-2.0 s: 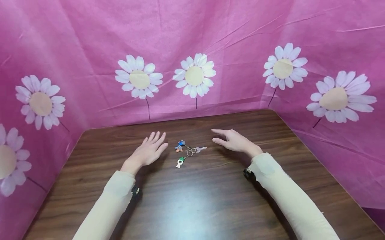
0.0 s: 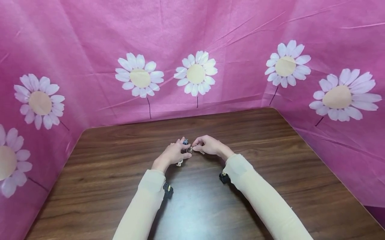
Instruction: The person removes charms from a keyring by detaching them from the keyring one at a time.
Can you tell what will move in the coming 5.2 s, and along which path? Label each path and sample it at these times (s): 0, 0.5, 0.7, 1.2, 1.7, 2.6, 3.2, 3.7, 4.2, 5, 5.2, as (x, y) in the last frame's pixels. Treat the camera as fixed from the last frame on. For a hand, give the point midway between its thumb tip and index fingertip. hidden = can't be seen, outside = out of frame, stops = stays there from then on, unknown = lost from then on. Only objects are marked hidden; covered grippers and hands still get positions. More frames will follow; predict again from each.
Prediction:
keyring with key and blue charms: (191, 148) (192, 149) (194, 152) (198, 163) (201, 172) (196, 163) stops
green and white charm: (180, 163) (181, 161) (181, 162) (192, 170) (182, 182) (179, 175) (177, 178) (183, 172) (190, 165) (179, 173) (178, 173)
left hand: (194, 151) (195, 152) (195, 156) (199, 164) (205, 176) (199, 167) (198, 168) (197, 161) (196, 157) (196, 161) (196, 160)
right hand: (196, 149) (199, 150) (199, 151) (206, 155) (211, 166) (202, 164) (203, 159) (206, 162) stops

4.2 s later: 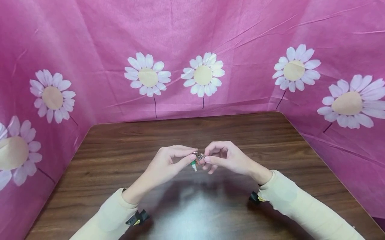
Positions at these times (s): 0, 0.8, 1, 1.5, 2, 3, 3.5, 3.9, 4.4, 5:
green and white charm: (194, 165) (183, 172) (182, 172) (181, 171) (180, 172) (180, 173) (182, 173) (181, 170) (186, 175) (186, 175)

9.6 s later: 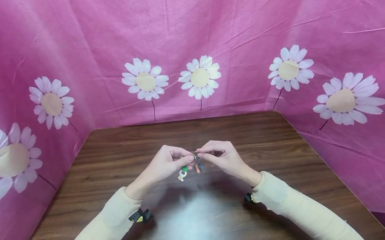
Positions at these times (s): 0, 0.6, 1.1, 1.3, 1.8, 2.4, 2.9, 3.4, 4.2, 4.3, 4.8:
right hand: (202, 156) (200, 158) (201, 158) (201, 159) (201, 157) (203, 160) (204, 160) (204, 159) (203, 164) stops

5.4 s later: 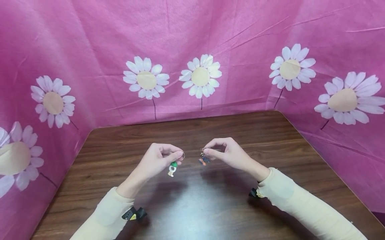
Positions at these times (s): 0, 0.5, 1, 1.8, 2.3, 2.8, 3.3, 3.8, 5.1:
keyring with key and blue charms: (205, 157) (208, 158) (205, 160) (203, 162) (201, 160) (198, 159) (200, 158) (201, 159) (196, 155)
green and white charm: (173, 169) (163, 163) (146, 160) stops
left hand: (186, 156) (173, 148) (152, 149) (135, 155) (139, 149) (197, 156) (201, 155) (202, 155) (196, 151)

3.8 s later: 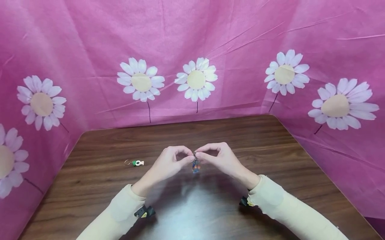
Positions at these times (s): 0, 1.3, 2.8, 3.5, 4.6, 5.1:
left hand: (198, 159) (191, 155) (197, 163) (198, 166) (196, 162) (199, 169)

